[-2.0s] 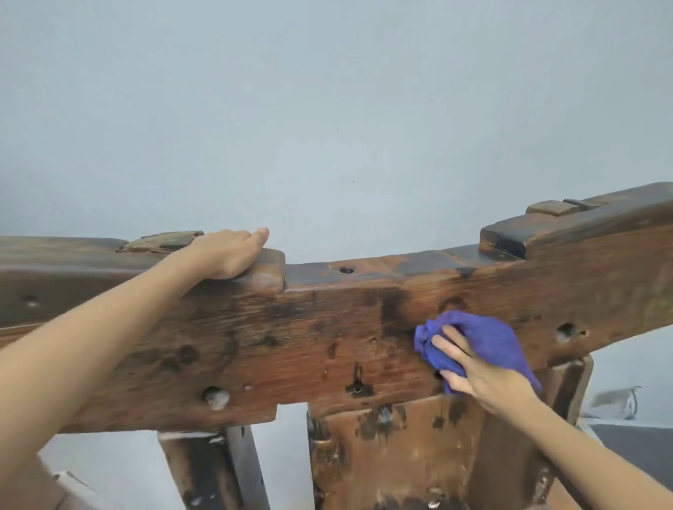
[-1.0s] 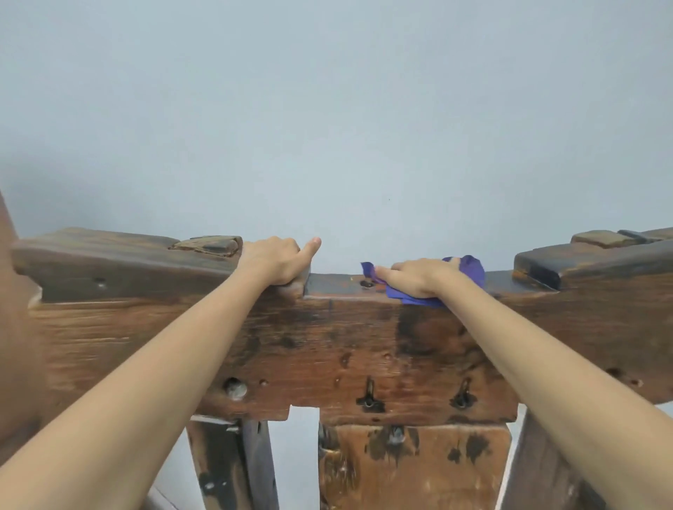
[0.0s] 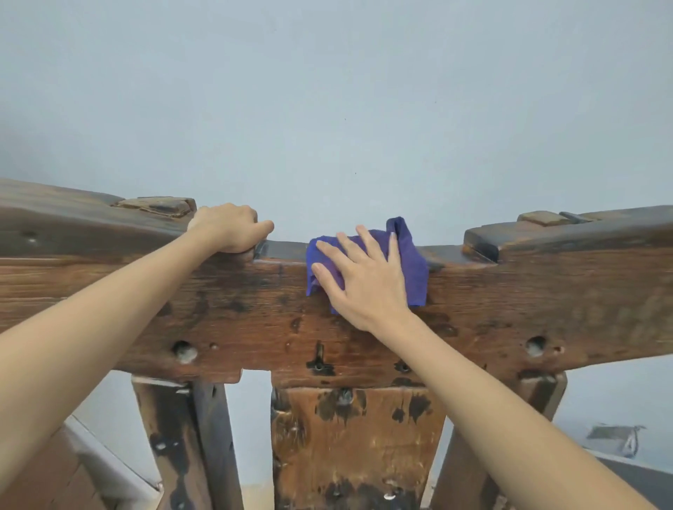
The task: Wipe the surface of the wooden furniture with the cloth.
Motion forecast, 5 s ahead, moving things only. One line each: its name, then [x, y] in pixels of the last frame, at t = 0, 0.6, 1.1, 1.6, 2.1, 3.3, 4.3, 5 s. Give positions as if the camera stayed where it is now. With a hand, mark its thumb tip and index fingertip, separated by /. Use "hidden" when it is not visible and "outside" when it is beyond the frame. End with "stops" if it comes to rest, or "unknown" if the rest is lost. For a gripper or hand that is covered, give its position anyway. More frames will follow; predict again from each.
purple cloth: [370, 263] [379, 292] [466, 324] [271, 354] [478, 341] [648, 279] [656, 237] [622, 245]
left hand: [266, 222]/[248, 233] [266, 221]/[245, 234] [268, 219]/[243, 233] [266, 221]/[247, 232] [276, 222]/[251, 236] [505, 210]/[454, 224] [494, 203]/[464, 256] [467, 196]/[458, 250]
right hand: [319, 267]/[322, 251] [344, 257]/[347, 247] [424, 304]/[431, 269] [236, 354]/[210, 325] [446, 331]/[432, 300] [672, 268]/outside [611, 201]/[615, 222] [610, 201]/[597, 217]

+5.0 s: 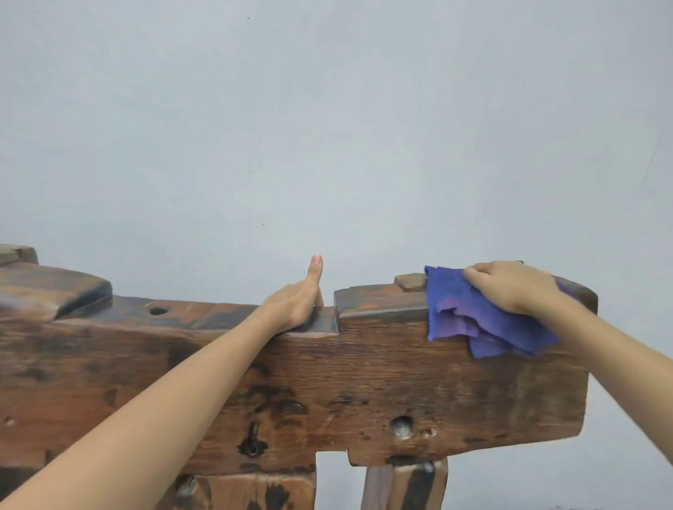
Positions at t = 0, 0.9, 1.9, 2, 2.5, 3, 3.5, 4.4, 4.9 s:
purple cloth: [487, 313] [517, 294] [569, 403] [568, 420] [549, 296] [359, 330] [329, 339] [148, 336] [267, 318]
left hand: [318, 256]/[323, 312] [330, 284]/[313, 316] [373, 291]/[372, 293] [379, 290]/[376, 294] [362, 265]/[367, 290] [243, 279]/[239, 312] [22, 271]/[40, 271] [10, 282]/[18, 288] outside
right hand: [470, 267]/[469, 281] [492, 266]/[502, 284] [561, 367]/[546, 387] [558, 387]/[546, 408] [542, 282]/[530, 286] [294, 324]/[312, 333] [292, 319]/[317, 343] [120, 305]/[117, 316] [230, 292]/[243, 316]

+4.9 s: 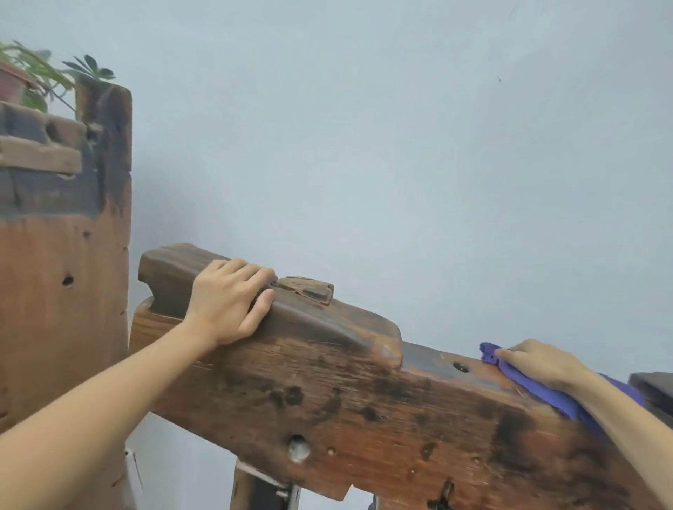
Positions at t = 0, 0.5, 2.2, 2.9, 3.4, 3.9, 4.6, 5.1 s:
purple cloth: [557, 391] [409, 350] hidden [493, 359] [551, 369] [603, 378] outside outside
left hand: [265, 287]/[260, 280] [262, 291]/[263, 286] [210, 277]/[205, 248] [205, 285]/[188, 274] [561, 372]/[499, 372] [531, 361]/[510, 383] [516, 359]/[498, 377] outside/[671, 364]
right hand: [500, 352]/[512, 379] [362, 298]/[364, 325] [209, 251]/[216, 269] [504, 369]/[500, 378] [527, 365]/[532, 376] [604, 388]/[601, 406] outside outside

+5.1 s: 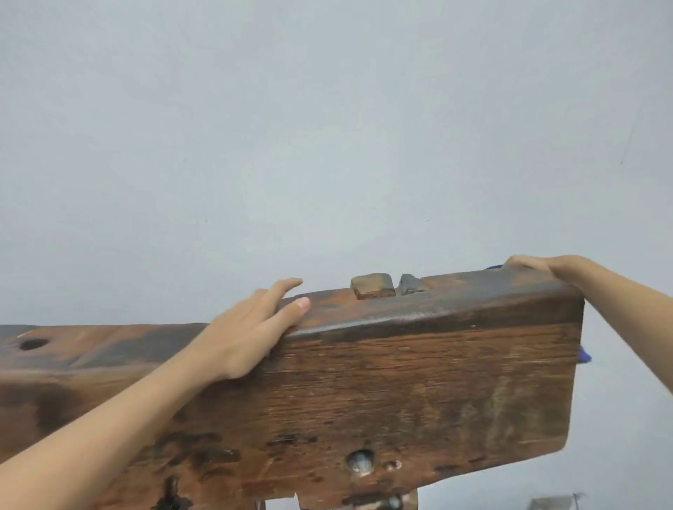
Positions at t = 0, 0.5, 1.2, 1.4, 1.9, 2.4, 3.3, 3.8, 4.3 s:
purple cloth: [582, 355] [432, 260] [400, 279] [330, 273] [485, 298] [514, 293] [488, 328] hidden hidden
left hand: [296, 300]/[304, 285] [328, 299]/[337, 290] [322, 302]/[335, 296] [319, 302]/[330, 297] [307, 307]/[313, 304] [320, 309]/[314, 303] [318, 304]/[318, 304] unknown
right hand: [516, 288]/[510, 301] [427, 277]/[442, 281] [372, 288]/[380, 291] [320, 273]/[340, 292] [501, 349]/[492, 303] [491, 243]/[479, 264] [455, 315]/[450, 294] unknown

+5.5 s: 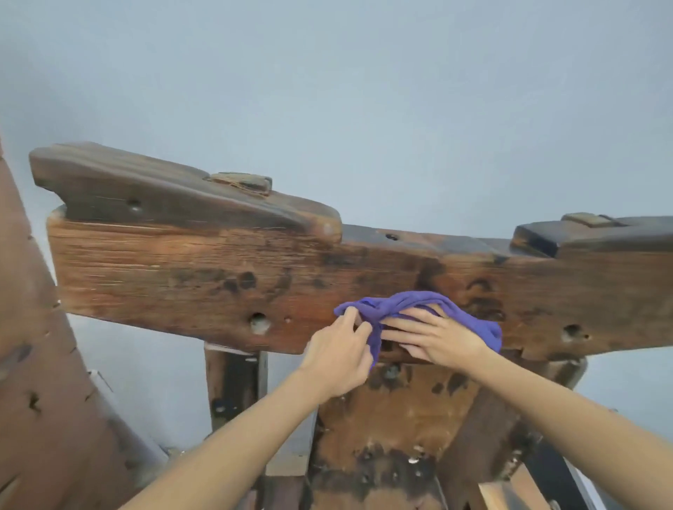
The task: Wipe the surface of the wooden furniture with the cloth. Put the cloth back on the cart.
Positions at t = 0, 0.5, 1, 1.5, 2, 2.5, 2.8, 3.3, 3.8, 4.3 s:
purple cloth: [415, 313] [451, 363] [476, 425] outside outside hidden hidden hidden hidden hidden
left hand: [366, 347]/[363, 333] [409, 378]/[405, 338] [474, 408]/[457, 347] outside outside unknown

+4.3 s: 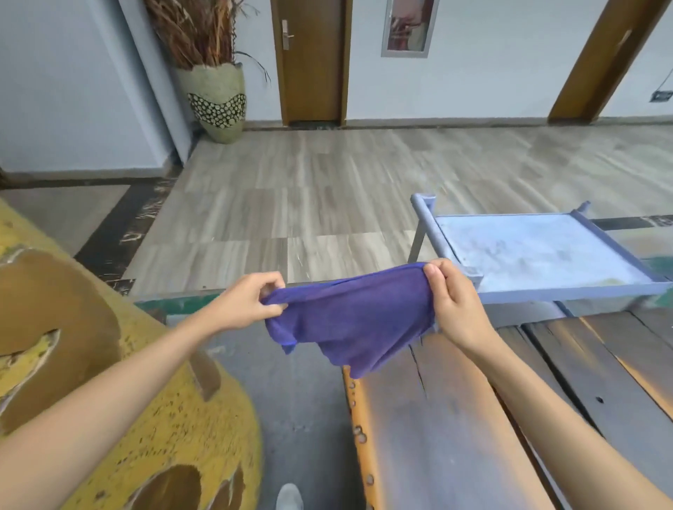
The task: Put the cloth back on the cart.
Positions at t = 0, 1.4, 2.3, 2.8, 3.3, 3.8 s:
purple cloth: [355, 315] [380, 161] [487, 143] [519, 156] [504, 164] [547, 158]
left hand: [280, 309]/[275, 303] [358, 134]/[352, 126] [488, 135]/[483, 119] [535, 141]/[533, 143] [575, 157]/[581, 149] [614, 149]/[622, 145]
right hand: [430, 265]/[418, 282] [433, 165]/[429, 160] [533, 153]/[533, 145] [529, 155]/[532, 155] [452, 160]/[458, 154] [483, 150]/[487, 150]

